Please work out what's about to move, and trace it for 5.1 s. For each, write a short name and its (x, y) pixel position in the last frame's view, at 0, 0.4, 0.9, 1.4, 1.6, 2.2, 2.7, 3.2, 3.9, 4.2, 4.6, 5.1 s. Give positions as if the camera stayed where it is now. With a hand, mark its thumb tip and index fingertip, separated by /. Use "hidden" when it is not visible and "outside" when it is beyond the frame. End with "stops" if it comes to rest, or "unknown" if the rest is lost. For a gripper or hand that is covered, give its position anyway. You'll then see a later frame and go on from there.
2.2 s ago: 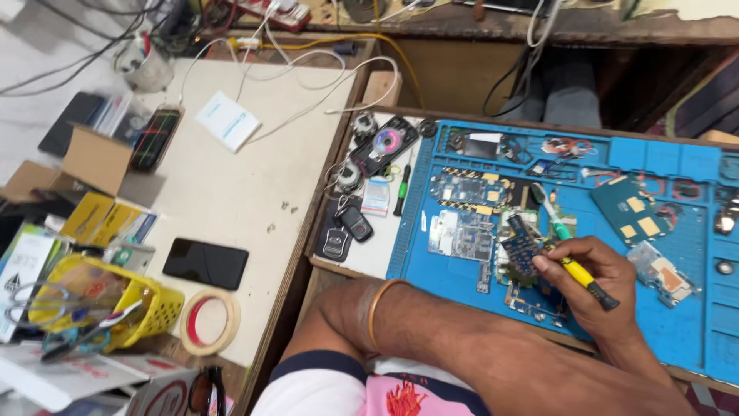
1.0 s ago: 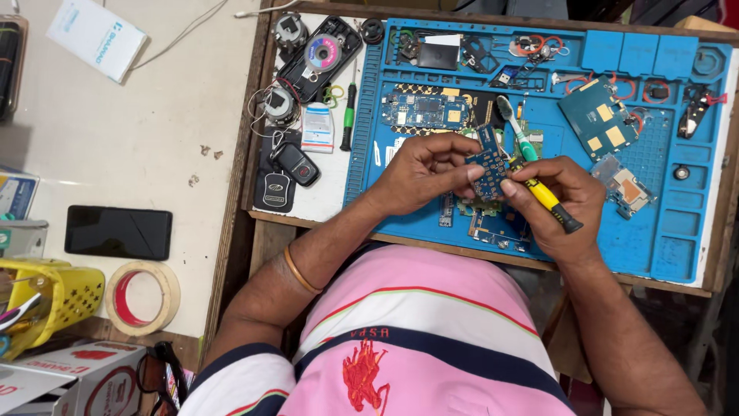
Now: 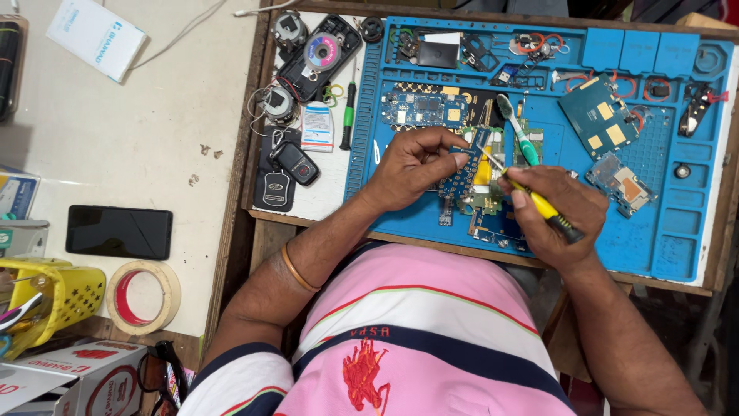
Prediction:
small blue keypad circuit board: (463, 172) (470, 167) (461, 168) (460, 176) (458, 178) (473, 132) (474, 145) (465, 128) (467, 134) (467, 139) (462, 140) (454, 147)
yellow and black screwdriver: (539, 203) (554, 186) (554, 188) (558, 198) (561, 198) (546, 195) (545, 198) (552, 196) (542, 201) (538, 201) (562, 200) (535, 208)
left hand: (461, 164)/(466, 154) (466, 156)/(473, 149) (462, 159)/(465, 158) (461, 165)/(462, 166) (461, 165)/(462, 167) (459, 151)/(458, 124) (471, 172)/(475, 117) (468, 156)/(470, 112) (465, 162)/(470, 114) (464, 166)/(471, 120) (455, 163)/(459, 127) (448, 129)/(448, 137)
right hand: (518, 189)/(516, 172) (532, 174)/(529, 156) (532, 178)/(525, 159) (533, 188)/(526, 169) (539, 189)/(531, 170) (523, 185)/(520, 165) (521, 188)/(516, 167) (529, 183)/(521, 170) (517, 190)/(515, 167) (519, 188)/(518, 165) (537, 185)/(532, 164) (510, 196)/(511, 176)

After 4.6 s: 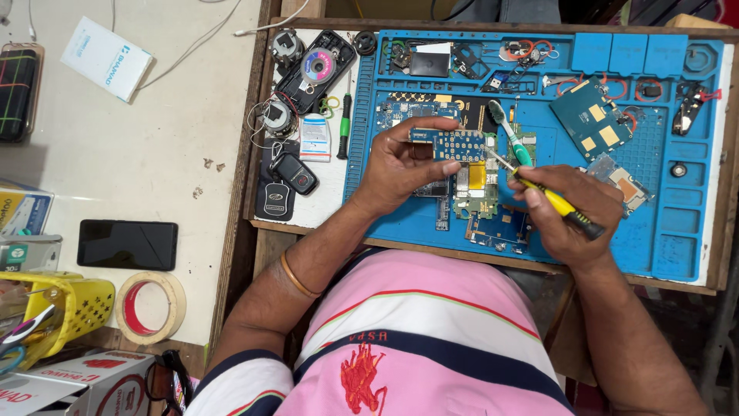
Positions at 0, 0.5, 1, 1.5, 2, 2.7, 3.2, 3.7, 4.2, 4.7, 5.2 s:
small blue keypad circuit board: (454, 144) (447, 152) (445, 155) (447, 157) (448, 156) (443, 153) (444, 153) (444, 154) (443, 153) (438, 140) (431, 159)
yellow and black screwdriver: (554, 200) (528, 209) (513, 217) (524, 220) (535, 197) (485, 338) (483, 336) (514, 336) (551, 257) (521, 142) (506, 174)
left hand: (449, 168)/(450, 133) (440, 134)/(441, 143) (441, 137)/(439, 146) (446, 143)/(440, 151) (447, 142)/(441, 152) (442, 139)/(436, 151) (442, 139)/(436, 151) (440, 141)/(435, 153) (441, 138)/(436, 150) (434, 129)/(438, 132) (441, 133)/(442, 134)
right hand: (529, 186)/(523, 165) (503, 198)/(502, 178) (492, 212)/(485, 192) (498, 210)/(492, 195) (514, 188)/(509, 179) (499, 341)/(480, 324) (554, 305)/(480, 297) (538, 352)/(518, 318) (538, 260)/(533, 244) (497, 143)/(492, 127) (484, 176)/(474, 156)

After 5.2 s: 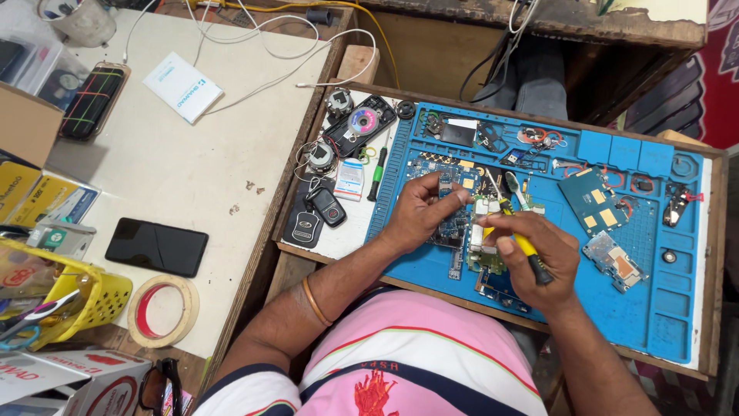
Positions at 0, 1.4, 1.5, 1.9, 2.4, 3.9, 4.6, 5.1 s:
yellow and black screwdriver: (521, 239) (498, 247) (497, 248) (495, 250) (507, 241) (513, 236) (507, 233) (508, 225)
left hand: (462, 196)/(463, 197) (432, 163)/(462, 184) (434, 164)/(466, 186) (444, 173)/(472, 197) (437, 165)/(466, 187) (435, 165)/(467, 179) (433, 165)/(457, 181) (440, 174)/(464, 187)
right hand: (501, 238)/(493, 220) (483, 238)/(482, 217) (481, 238)/(480, 217) (479, 240)/(479, 219) (492, 232)/(488, 214) (496, 223)/(489, 212) (485, 223)/(486, 212) (480, 222)/(485, 211)

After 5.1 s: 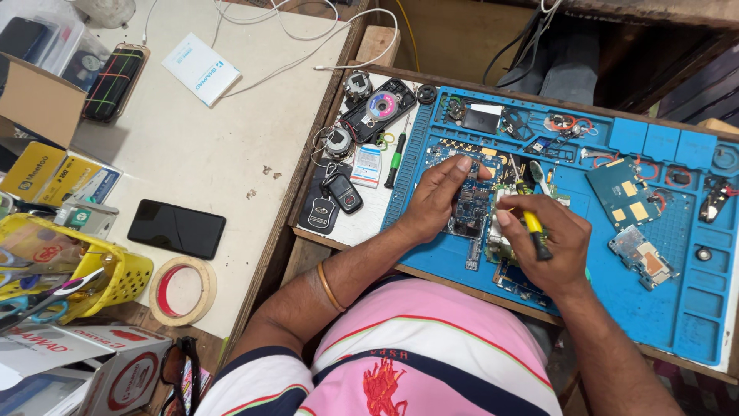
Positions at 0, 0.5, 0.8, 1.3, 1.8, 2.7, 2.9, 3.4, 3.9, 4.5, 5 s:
small blue keypad circuit board: (471, 203) (468, 204) (472, 205) (473, 207) (474, 208) (470, 202) (472, 206) (484, 214) (515, 204) stops
yellow and black screwdriver: (531, 218) (543, 375) (542, 386) hidden hidden (546, 236) (534, 231) (526, 227) (551, 218) stops
left hand: (462, 163)/(486, 177) (464, 162)/(486, 176) (468, 165)/(490, 181) (470, 166)/(491, 185) (471, 167)/(492, 186) (468, 161)/(486, 175) (474, 164)/(488, 178) (491, 187)/(501, 189) (509, 227)/(513, 170) (512, 255)/(520, 164) (511, 256)/(513, 168)
right hand: (502, 215)/(507, 203) (509, 371)/(513, 344) (541, 368)/(538, 360) (575, 382)/(562, 381) (617, 385)/(583, 360) (532, 224)/(524, 214) (516, 222)/(511, 212) (498, 222)/(508, 211) (527, 208)/(530, 221) (531, 210)/(534, 225) (527, 209)/(527, 217)

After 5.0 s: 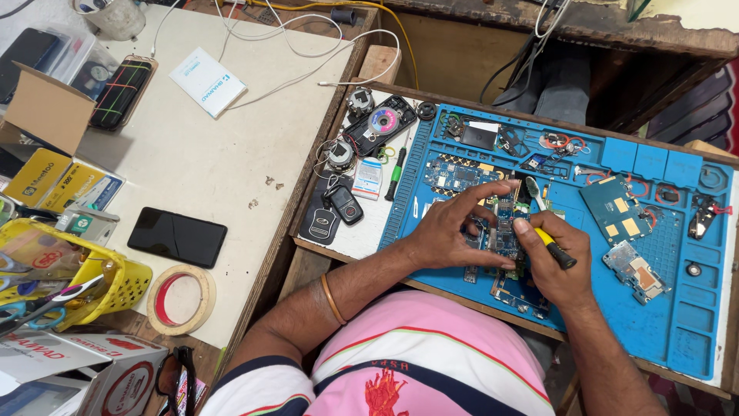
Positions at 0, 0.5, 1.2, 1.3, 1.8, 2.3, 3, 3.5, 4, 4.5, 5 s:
small blue keypad circuit board: (507, 224) (508, 223) (494, 204) (494, 204) (492, 203) (493, 202) (528, 202) (504, 227) (496, 218) (482, 198) (484, 200)
yellow and black screwdriver: (543, 236) (548, 228) (544, 252) (544, 251) (548, 257) (563, 257) (581, 227) (560, 228) (562, 222) (544, 249) (541, 253)
left hand: (505, 270)/(507, 185) (508, 262)/(511, 180) (503, 242)/(494, 165) (504, 242)/(494, 165) (499, 242)/(489, 166) (501, 243)/(489, 163) (500, 256)/(491, 184) (497, 258)/(511, 200) (498, 240)/(507, 199) (491, 220)/(491, 178) (488, 220)/(491, 179)
right hand: (520, 225)/(519, 232) (531, 220)/(524, 214) (529, 241)/(527, 222) (527, 239)/(525, 223) (533, 244)/(527, 228) (546, 238)/(536, 227) (560, 212)/(556, 205) (538, 223)/(532, 217) (550, 214)/(540, 204) (529, 241)/(527, 223) (523, 244)/(521, 227)

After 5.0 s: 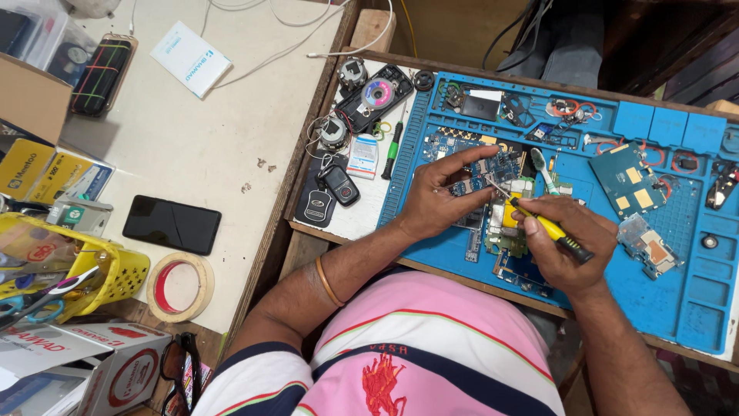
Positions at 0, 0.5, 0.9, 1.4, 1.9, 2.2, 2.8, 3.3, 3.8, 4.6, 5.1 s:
yellow and black screwdriver: (548, 226) (543, 231) (545, 229) (549, 230) (543, 224) (539, 226) (537, 229) (542, 228) (548, 223) (544, 225) (565, 265)
right hand: (529, 218)/(527, 200) (527, 220)/(523, 205) (529, 218)/(524, 204) (534, 218)/(528, 208) (526, 215)/(527, 199) (523, 217)/(521, 201) (522, 219)/(518, 204) (527, 217)/(523, 203) (531, 214)/(532, 197) (527, 217)/(525, 204) (541, 258)/(533, 242)

